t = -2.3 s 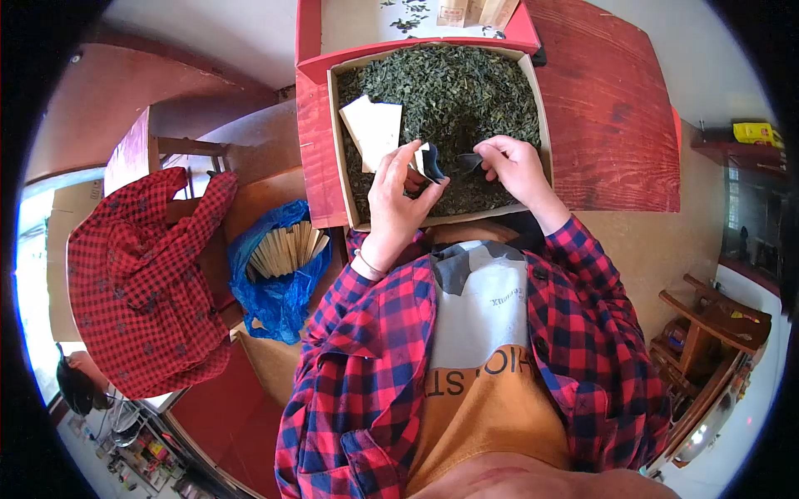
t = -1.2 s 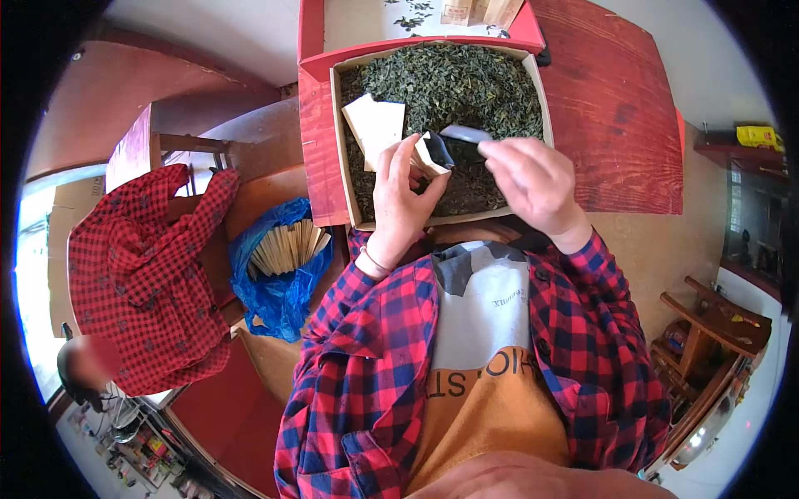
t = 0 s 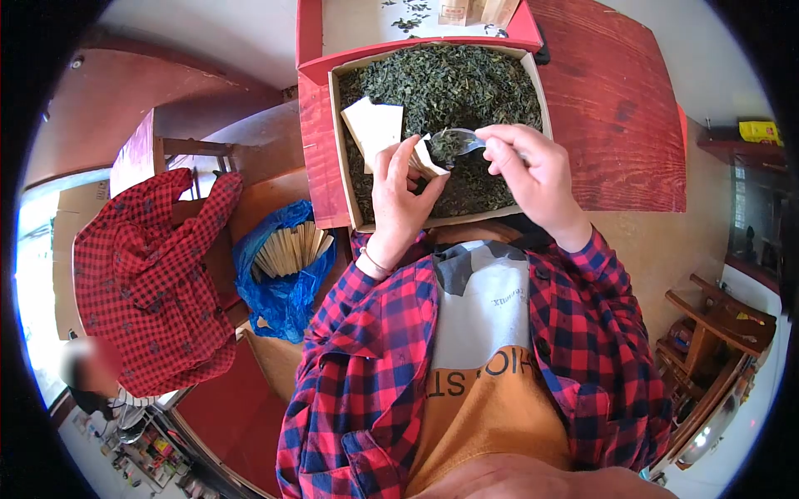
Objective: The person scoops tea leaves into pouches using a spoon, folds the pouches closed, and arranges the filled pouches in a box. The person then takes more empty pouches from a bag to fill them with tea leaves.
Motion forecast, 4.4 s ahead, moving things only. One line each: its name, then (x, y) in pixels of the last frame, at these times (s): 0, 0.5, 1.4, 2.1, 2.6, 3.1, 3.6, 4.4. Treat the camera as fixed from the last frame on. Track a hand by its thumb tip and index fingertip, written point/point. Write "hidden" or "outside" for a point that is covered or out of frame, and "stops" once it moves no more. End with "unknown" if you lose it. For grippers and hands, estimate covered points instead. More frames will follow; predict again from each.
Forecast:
clear plastic spoon: (459, 141) (439, 150) (483, 128) (479, 134) (471, 132) (435, 158) (435, 165) hidden
right hand: (495, 140)/(481, 132) (472, 173)/(459, 158) (519, 123)/(504, 120) (502, 141)/(496, 130) (508, 142)/(497, 129) (453, 183)/(447, 167) (452, 187)/(442, 173) (454, 189)/(457, 182)

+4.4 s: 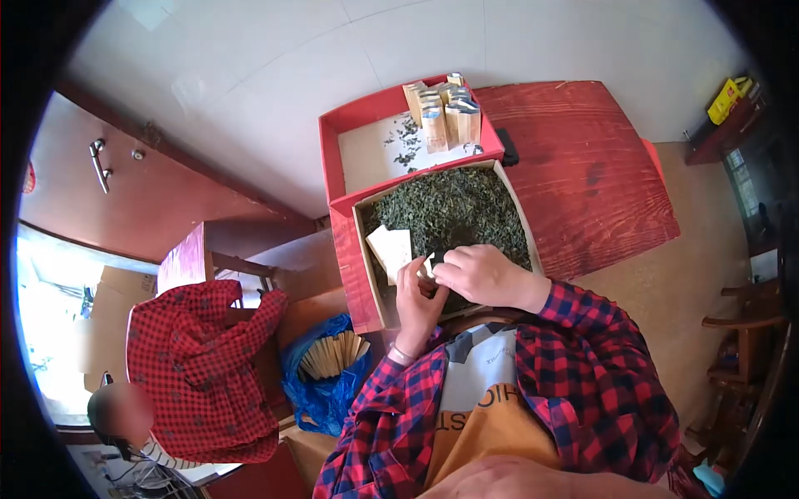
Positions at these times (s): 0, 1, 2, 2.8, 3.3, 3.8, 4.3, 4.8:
clear plastic spoon: hidden (490, 245) (499, 245) (497, 242) (497, 240) (488, 248) (486, 239) (428, 244)
kraft paper pouch: (431, 267) (414, 260) (468, 130) stops
kraft paper pouch: (397, 251) (397, 251) (397, 251) (397, 251) (397, 251) (397, 251) (403, 252) (424, 261)
left hand: (444, 283)/(423, 257) (412, 270)/(416, 235) (472, 127)/(467, 130) (464, 130)/(453, 119) (455, 131)/(443, 119) (371, 265)/(360, 257) (416, 268)/(386, 250) (435, 274)/(411, 249)
right hand: (446, 281)/(447, 275) (505, 240)/(502, 234) (506, 251)/(507, 247) (507, 252)/(507, 244) (506, 248)/(505, 241) (500, 247)/(499, 244) (505, 232)/(499, 228) (448, 243)/(441, 236)

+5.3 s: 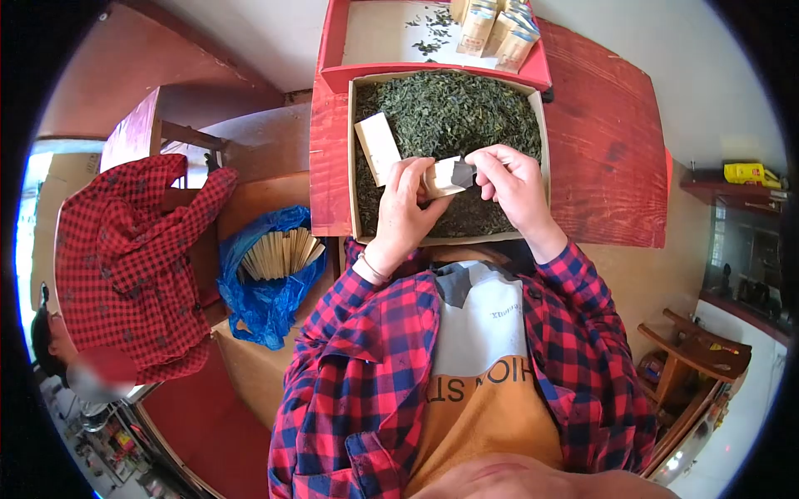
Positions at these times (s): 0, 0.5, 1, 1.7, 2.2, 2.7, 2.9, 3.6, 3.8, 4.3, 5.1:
clear plastic spoon: (467, 172) (501, 164) (475, 174) (464, 176) (490, 162) (476, 173) (483, 161) (494, 155) (476, 179) (486, 164) (494, 158)
kraft paper pouch: (448, 176) (442, 175) (439, 175) (439, 176) (431, 179) (435, 176) stops
right hand: (478, 154)/(467, 161) (517, 159)/(515, 152) (493, 160)/(486, 164) (469, 199)/(469, 185) (505, 167)/(503, 161) (496, 163)/(487, 164) (514, 154)/(500, 154) (511, 164)/(508, 155) (488, 179)/(486, 172) (517, 153)/(504, 155) (484, 183)/(483, 177)

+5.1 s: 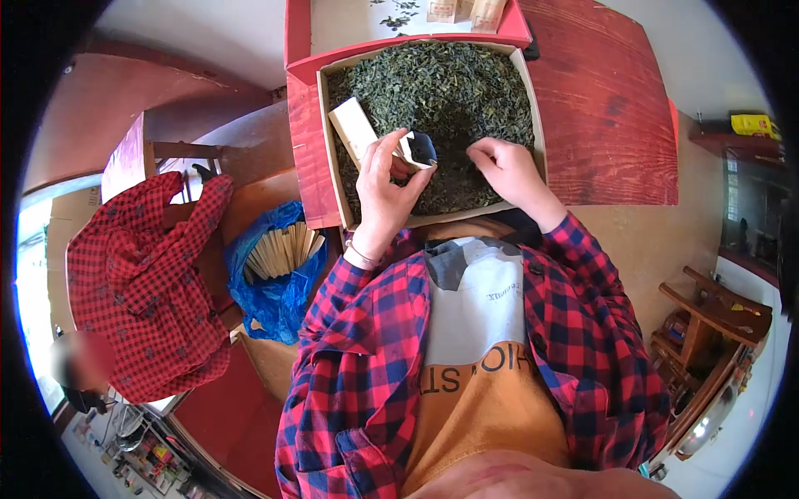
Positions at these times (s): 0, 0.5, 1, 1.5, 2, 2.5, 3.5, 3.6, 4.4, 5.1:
clear plastic spoon: (472, 125) (476, 119) (464, 115) (461, 155) (440, 136) (469, 145) (437, 137) (445, 129) (465, 126) (434, 159)
kraft paper pouch: (416, 151) (417, 151) (416, 151) (416, 152) (415, 154) (392, 151) (417, 154) (416, 152) (421, 154) (428, 157)
left hand: (428, 167)/(405, 130) (428, 169)/(406, 131) (428, 170)/(403, 130) (428, 170)/(404, 131) (428, 172)/(405, 131) (419, 167)/(383, 127) (434, 174)/(404, 132) (433, 175)/(404, 132) (435, 176)/(410, 133) (430, 178)/(416, 136)
right hand: (472, 152)/(470, 146) (511, 112)/(497, 109) (492, 136)/(489, 123) (475, 145)/(473, 144) (476, 151)/(469, 135) (483, 146)/(481, 140) (477, 155)/(468, 139) (480, 153)/(472, 138) (505, 128)/(494, 117) (447, 180)/(440, 168)

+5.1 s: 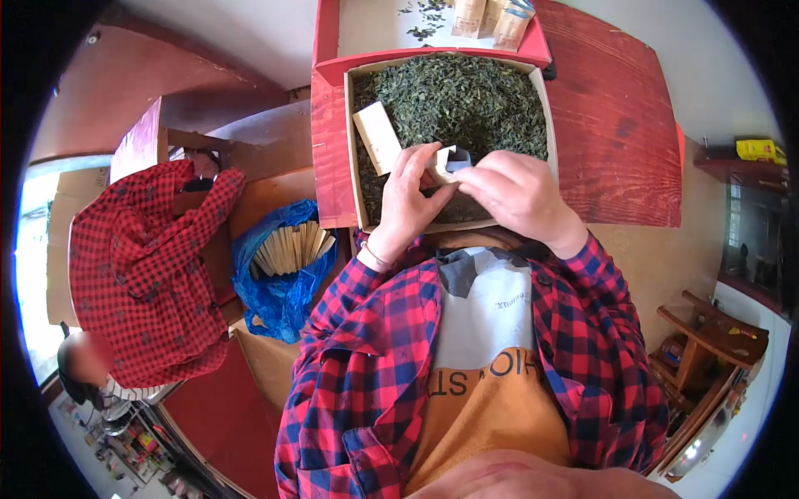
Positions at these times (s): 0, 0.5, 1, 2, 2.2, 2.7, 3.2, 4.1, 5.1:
clear plastic spoon: (458, 166) (491, 128) (532, 190) hidden hidden hidden hidden (591, 126) (611, 231)
kraft paper pouch: (448, 165) (432, 158) (422, 173) (548, 24) (513, 5) (469, 20) stops
left hand: (449, 186)/(439, 144) (440, 177)/(427, 139) (423, 175)/(446, 159) (402, 188)/(402, 179) (419, 194)/(415, 184) (416, 193)/(417, 186) (421, 192)/(421, 184) (504, 185)/(513, 139) (534, 219)/(545, 205)
right hand: (469, 187)/(464, 175) (524, 149)/(516, 134) (552, 116)/(528, 128) (581, 28)/(578, 24) (536, 2)/outside (481, 9)/(486, 9) outside (561, 62)/(506, 24) (610, 126)/(551, 68)

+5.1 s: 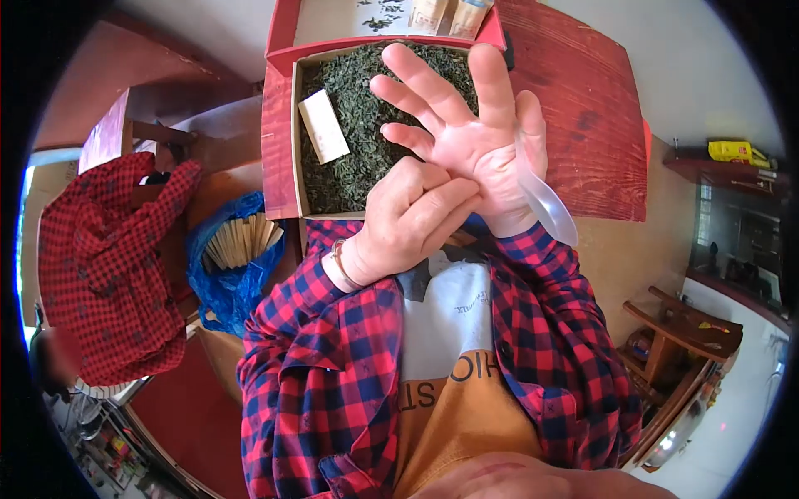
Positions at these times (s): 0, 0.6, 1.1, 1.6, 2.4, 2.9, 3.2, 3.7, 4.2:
clear plastic spoon: (547, 207) (544, 213) (506, 220) (535, 178) (535, 128) (515, 123) (486, 125) (452, 146) (445, 122)
kraft paper pouch: (323, 126) (323, 126) (323, 126) (323, 126) (323, 126) (323, 126) (323, 126) (324, 106) (348, 116)
left hand: (467, 201)/(475, 183) (472, 208)/(474, 194) (470, 198)/(463, 186) (469, 197)/(467, 183) (465, 204)/(480, 154) (464, 205)/(466, 143) (414, 171)/(408, 168) (352, 120)/(315, 107) (363, 137)/(335, 104)
right hand: (545, 95)/(469, 33) (546, 101)/(486, 41) (520, 104)/(442, 66) (510, 84)/(468, 44) (520, 74)/(484, 33) (503, 73)/(456, 39) (505, 82)/(469, 100) (484, 116)/(465, 133) (477, 115)/(461, 113)

